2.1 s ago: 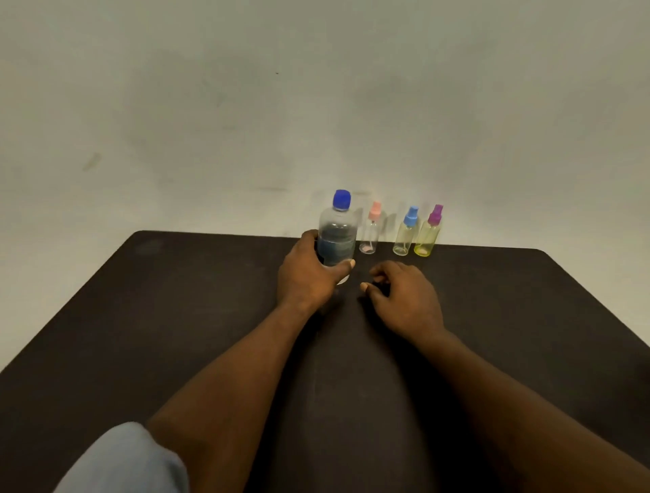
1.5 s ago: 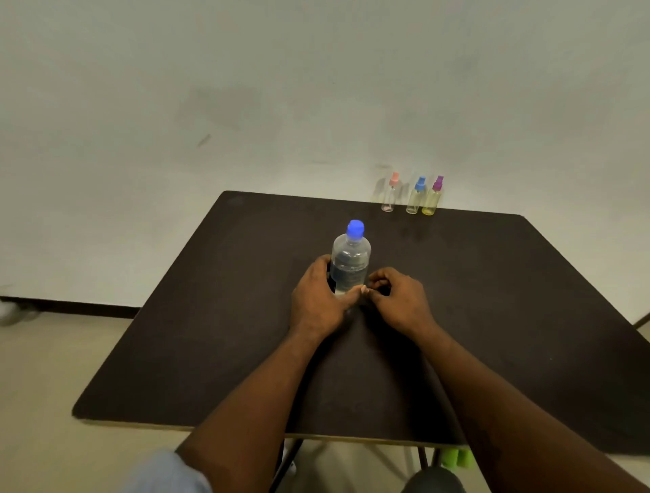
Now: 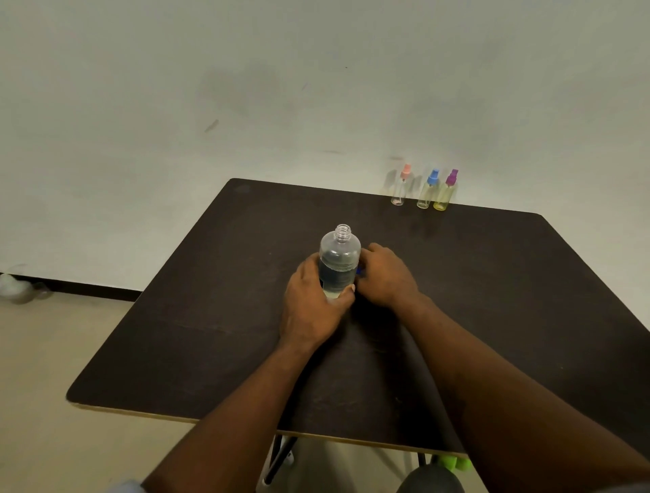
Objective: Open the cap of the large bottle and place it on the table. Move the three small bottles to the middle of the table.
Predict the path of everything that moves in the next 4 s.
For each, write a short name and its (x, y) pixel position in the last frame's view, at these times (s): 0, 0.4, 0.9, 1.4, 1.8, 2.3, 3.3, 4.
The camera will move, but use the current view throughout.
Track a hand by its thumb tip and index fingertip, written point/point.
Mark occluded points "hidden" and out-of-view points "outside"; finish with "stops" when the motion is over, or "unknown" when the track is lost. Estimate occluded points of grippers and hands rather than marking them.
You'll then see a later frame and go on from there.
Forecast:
small clear pinkish bottle: (400, 192) (400, 192) (400, 192) (402, 185) (416, 195) (423, 238) (421, 297) (425, 295)
pink spray cap with tube: (406, 172) (406, 172) (406, 172) (405, 170) (425, 185) (429, 222) (436, 278) (442, 276)
small spray bottle with blue top: (429, 189) (429, 189) (429, 189) (429, 189) (427, 190) (440, 232) (453, 296) (453, 295)
small yellow spray bottle with purple top: (446, 190) (446, 190) (446, 190) (443, 186) (436, 192) (455, 235) (471, 303) (473, 303)
left hand: (354, 287)/(328, 253) (376, 315)/(360, 304) (427, 240)/(412, 224) (424, 191)/(396, 178) (424, 201)/(420, 194) (437, 249)/(431, 236) (441, 313)/(433, 296) (439, 307)/(427, 296)
right hand: (351, 277)/(353, 267) (384, 288)/(394, 268) (444, 246)/(458, 237) (427, 189)/(450, 179) (422, 200)/(428, 191) (439, 248)/(446, 228) (442, 313)/(463, 287) (444, 312)/(465, 286)

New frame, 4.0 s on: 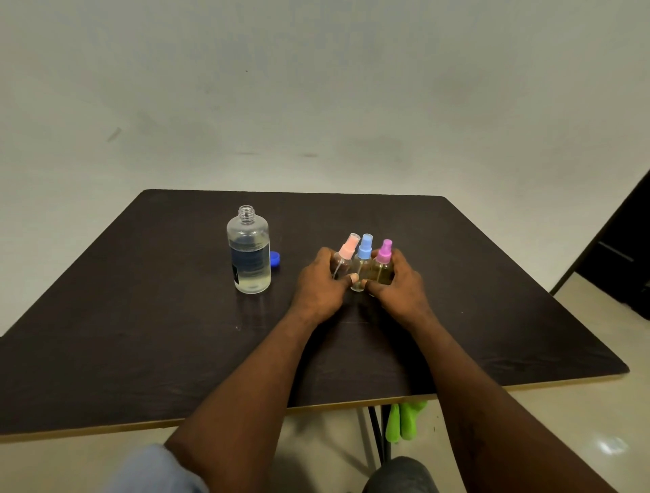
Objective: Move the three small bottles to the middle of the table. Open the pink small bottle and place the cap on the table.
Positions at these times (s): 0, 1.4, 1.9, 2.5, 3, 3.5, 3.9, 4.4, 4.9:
small clear pinkish bottle: (340, 268) (314, 301) (313, 306) (312, 305) (313, 304) (311, 303) (312, 301) (301, 294) (289, 288)
pink spray cap with tube: (349, 246) (315, 277) (317, 277) (315, 278) (321, 278) (314, 278) (342, 268) (340, 239) (330, 257)
small spray bottle with blue top: (362, 262) (338, 274) stops
small yellow spray bottle with purple top: (381, 267) (357, 280) stops
left hand: (353, 277)/(340, 268) (324, 312)/(314, 290) (324, 311)/(314, 287) (334, 315)/(314, 293) (332, 316)/(312, 299) (332, 315)/(314, 293) (335, 318)/(316, 300) (313, 307)/(300, 292) (300, 298)/(285, 283)
right hand: (358, 281)/(373, 254) (305, 285)/(319, 277) (308, 287)/(322, 270) (321, 284)/(321, 271) (322, 284)/(320, 267) (313, 289)/(319, 267) (344, 275)/(341, 263) (345, 242)/(351, 241) (312, 261)/(307, 251)

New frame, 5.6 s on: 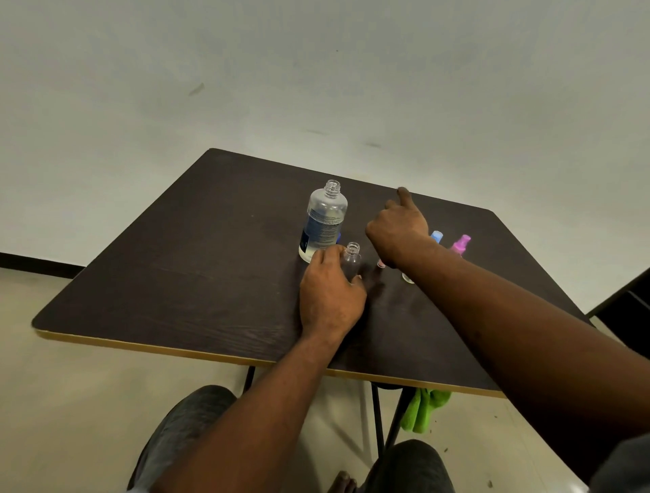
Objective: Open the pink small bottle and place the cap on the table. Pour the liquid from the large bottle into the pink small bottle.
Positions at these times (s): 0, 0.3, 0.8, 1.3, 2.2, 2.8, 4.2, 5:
large clear bottle with blue label: (323, 224) (323, 224) (323, 224) (323, 224) (310, 240) (308, 235) stops
left hand: (359, 277)/(343, 248) (358, 278)/(344, 251) (345, 276)/(342, 254) (337, 246)/(299, 212) (309, 257)/(303, 215) (294, 256)/(301, 211) (291, 241)/(301, 206) (290, 243)/(300, 206)
right hand: (389, 246)/(383, 233) (378, 221)/(373, 192) (345, 275)/(358, 263) (345, 279)/(362, 261) (348, 277)/(362, 256) stops

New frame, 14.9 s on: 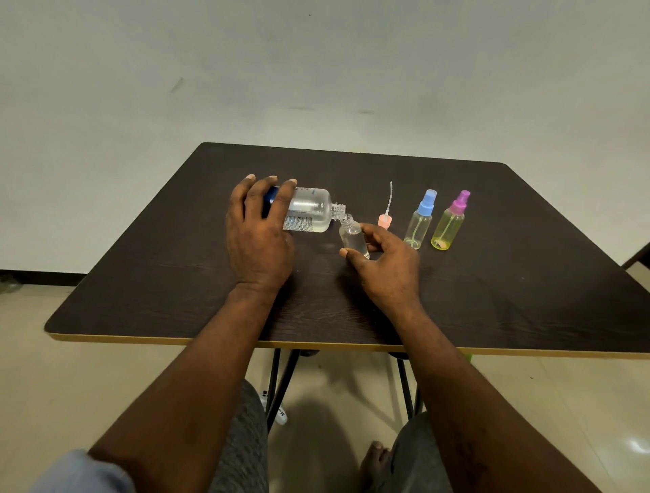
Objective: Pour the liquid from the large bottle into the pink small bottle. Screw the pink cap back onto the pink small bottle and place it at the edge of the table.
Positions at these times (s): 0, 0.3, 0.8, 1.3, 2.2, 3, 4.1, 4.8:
large clear bottle with blue label: (298, 209) (308, 218) (282, 208) stops
small clear pinkish bottle: (353, 238) (351, 241) (344, 240) (339, 241) (343, 239) (345, 239) (347, 247) (348, 247)
pink spray cap with tube: (385, 222) (385, 222) (385, 222) (385, 222) (383, 222) (396, 226) (355, 205) (354, 218)
left hand: (276, 222)/(282, 181) (306, 238)/(293, 195) (307, 226)/(269, 204) (315, 263)/(301, 255) (352, 252)/(335, 236) (354, 252)/(336, 231) (357, 254)/(342, 228) (363, 260)/(338, 246)
right hand: (345, 250)/(358, 224) (341, 250)/(355, 229) (327, 249)/(348, 232) (373, 230)/(366, 227) (376, 220)/(392, 221) (400, 225)/(401, 219) (350, 210)/(353, 197) (364, 220)/(361, 207)

